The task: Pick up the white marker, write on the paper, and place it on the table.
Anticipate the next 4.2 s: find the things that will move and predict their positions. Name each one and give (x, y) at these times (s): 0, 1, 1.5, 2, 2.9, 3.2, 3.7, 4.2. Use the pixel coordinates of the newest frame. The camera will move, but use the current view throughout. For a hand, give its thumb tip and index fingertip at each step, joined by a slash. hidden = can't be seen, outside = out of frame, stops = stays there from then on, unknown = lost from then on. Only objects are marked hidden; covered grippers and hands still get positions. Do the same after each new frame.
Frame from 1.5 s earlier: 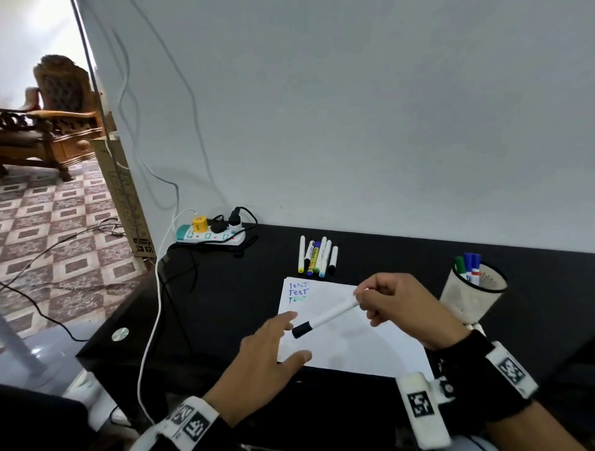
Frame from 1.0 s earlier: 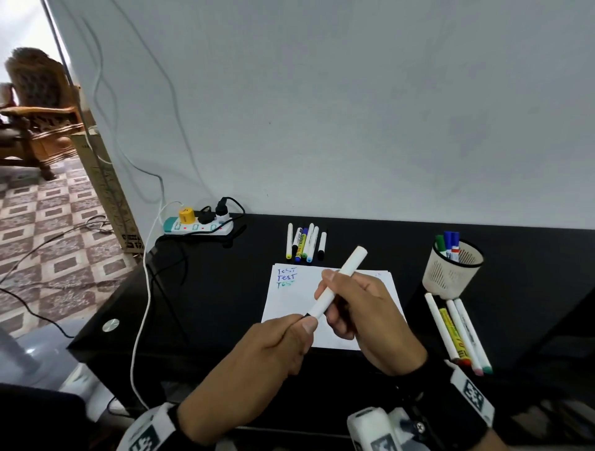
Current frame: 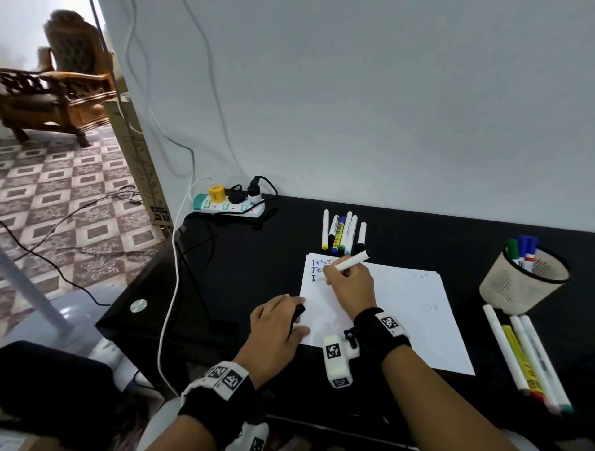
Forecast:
white marker with black cap: (346, 264) (340, 269) (340, 269) (359, 269) (436, 307) (467, 317) (464, 313) (567, 351)
left hand: (307, 321)/(307, 297) (306, 323)/(304, 297) (305, 323)/(304, 297) (302, 307)/(310, 302) (398, 338)/(396, 372) (436, 349)/(421, 391) (433, 324)/(427, 304) (328, 340)/(320, 308)
right hand: (328, 268)/(329, 276) (325, 274)/(331, 281) (325, 273)/(330, 281) (345, 270)/(341, 274) (428, 315)/(412, 321) (456, 324)/(437, 330) (534, 322)/(536, 323) (583, 382)/(592, 384)

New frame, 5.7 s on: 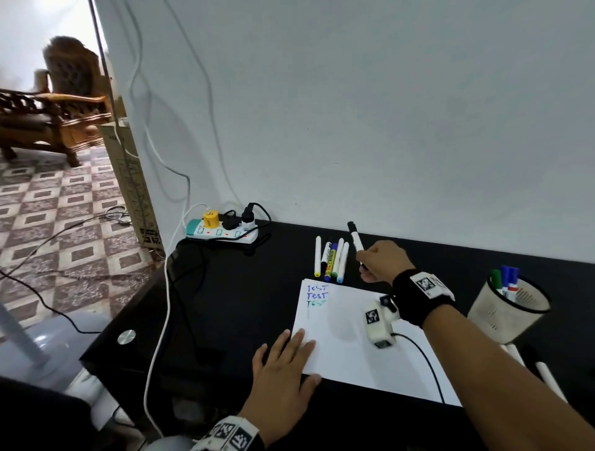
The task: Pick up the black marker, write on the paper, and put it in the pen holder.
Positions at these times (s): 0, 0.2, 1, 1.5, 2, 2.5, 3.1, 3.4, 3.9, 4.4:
black marker with printed white barrel: (357, 241) (348, 271) (366, 363) (388, 346) (366, 290) (333, 296) (334, 296) (335, 296) (337, 297) (343, 297)
left hand: (317, 369)/(314, 334) (311, 359)/(308, 323) (350, 403)/(322, 414) (364, 401)/(316, 432) (291, 335)/(281, 342) (294, 346)/(291, 327) stops
right hand: (361, 256)/(362, 265) (369, 277)/(372, 282) (371, 346)/(374, 356) (395, 302)/(397, 339) (348, 291)/(346, 291) (320, 301)/(326, 313) (320, 299)/(324, 312) (322, 301)/(330, 315) (324, 303)/(333, 316) (330, 300)/(337, 311)

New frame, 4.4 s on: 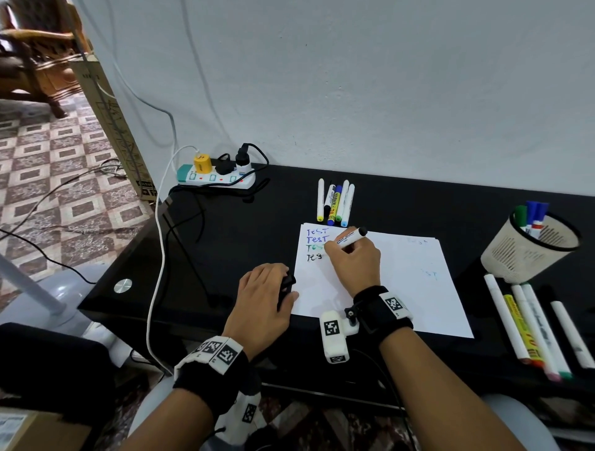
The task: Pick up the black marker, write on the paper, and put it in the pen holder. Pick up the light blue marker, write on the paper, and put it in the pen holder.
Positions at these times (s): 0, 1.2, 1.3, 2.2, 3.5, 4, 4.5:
black marker with printed white barrel: (347, 241) (392, 251) (409, 253) (480, 301) hidden hidden hidden
white marker with light blue ends: (348, 206) (348, 206) (348, 206) (348, 206) (348, 206) (349, 201) (375, 192)
left hand: (293, 293)/(289, 274) (326, 290)/(318, 299) (338, 295)/(325, 303) (443, 308)/(436, 307) (315, 315)/(307, 287) (314, 321)/(305, 296) (314, 310)/(307, 279)
right hand: (333, 244)/(341, 255) (391, 242)/(386, 254) (404, 240)/(398, 257) (496, 308)/(494, 296) (402, 188)/(410, 196) (344, 217)/(350, 217) (377, 219)/(374, 225)

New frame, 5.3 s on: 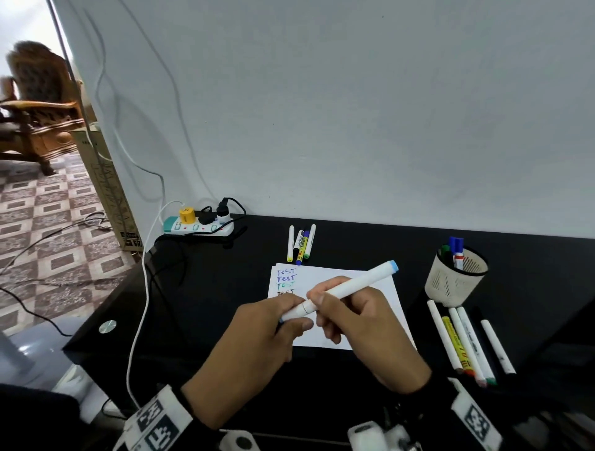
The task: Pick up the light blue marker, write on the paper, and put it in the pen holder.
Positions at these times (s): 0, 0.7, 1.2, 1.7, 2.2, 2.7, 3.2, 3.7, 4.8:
white marker with light blue ends: (342, 290) (331, 273) (306, 280) (307, 280) (307, 281) (313, 281) (319, 279) (333, 280) (373, 283)
left hand: (313, 320)/(310, 330) (274, 330)/(275, 312) (274, 333)/(272, 307) (275, 334)/(272, 306) (276, 333)/(274, 305) (275, 334)/(274, 307) (275, 333)/(274, 306) (276, 336)/(274, 309) (330, 308)/(321, 328)
right hand: (318, 292)/(311, 302) (314, 276)/(310, 282) (292, 285)/(296, 296) (292, 285)/(294, 295) (294, 287)/(298, 296) (299, 284)/(302, 292) (304, 282)/(307, 292) (315, 280)/(314, 285) (348, 280)/(346, 297)

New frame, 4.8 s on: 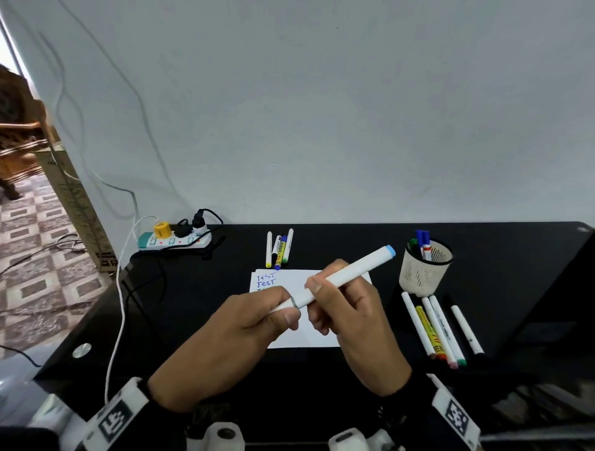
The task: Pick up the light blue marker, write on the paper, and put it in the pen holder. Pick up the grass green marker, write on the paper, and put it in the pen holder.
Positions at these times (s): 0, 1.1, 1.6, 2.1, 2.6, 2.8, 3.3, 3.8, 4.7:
white marker with light blue ends: (337, 280) (447, 246) (416, 245) stops
white marker with grass green ends: (288, 245) (288, 245) (288, 245) (288, 241) (300, 232) (293, 257) (309, 284) (344, 259) (287, 301)
left hand: (296, 307)/(289, 327) (252, 345)/(251, 316) (251, 346)/(251, 316) (258, 365)/(253, 345) (256, 343)/(250, 316) (246, 326)/(236, 298) (279, 325)/(273, 349) (238, 347)/(228, 344) (249, 339)/(247, 317)
right hand: (311, 279)/(310, 295) (454, 243)/(452, 235) (325, 227)/(330, 224) (284, 250)/(291, 254) (310, 236)/(311, 244) (319, 243)/(315, 248) (285, 295)/(280, 314) (318, 260)/(313, 261) (266, 305)/(268, 311)

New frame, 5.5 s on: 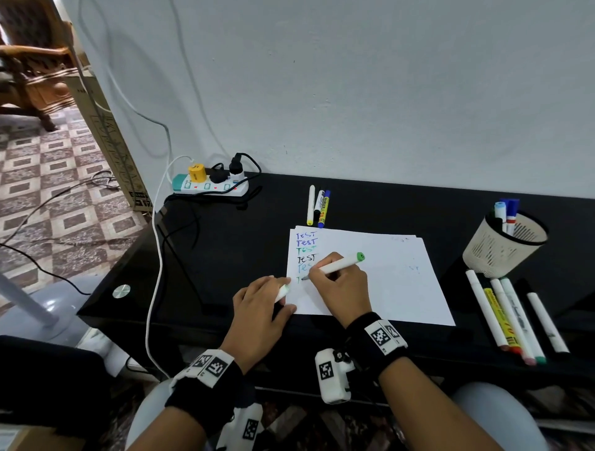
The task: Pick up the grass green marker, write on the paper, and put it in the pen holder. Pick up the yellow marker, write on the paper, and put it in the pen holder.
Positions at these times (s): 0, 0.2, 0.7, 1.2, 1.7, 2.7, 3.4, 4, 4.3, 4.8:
white marker with grass green ends: (335, 266) (338, 264) (344, 264) (358, 263) (400, 250) (555, 207) (527, 217) (509, 224) stops
yellow marker with blue cap: (324, 209) (324, 209) (324, 209) (324, 209) (324, 209) (324, 209) (324, 209) (328, 203) (343, 194) (356, 261)
left hand: (293, 301)/(290, 276) (293, 301)/(290, 276) (292, 302)/(289, 276) (293, 301)/(291, 282) (328, 291)/(322, 304) (303, 305)/(294, 278) (299, 313)/(293, 288) (300, 313)/(295, 286) (300, 310)/(296, 280) (315, 301)/(305, 260)
right hand: (315, 268)/(317, 272) (321, 264)/(322, 269) (327, 264)/(329, 271) (334, 257)/(341, 257) (387, 248)/(375, 262) outside/(594, 208) (472, 187)/(478, 176) (320, 214)/(330, 219) (347, 206)/(348, 215) (393, 245)/(390, 245)

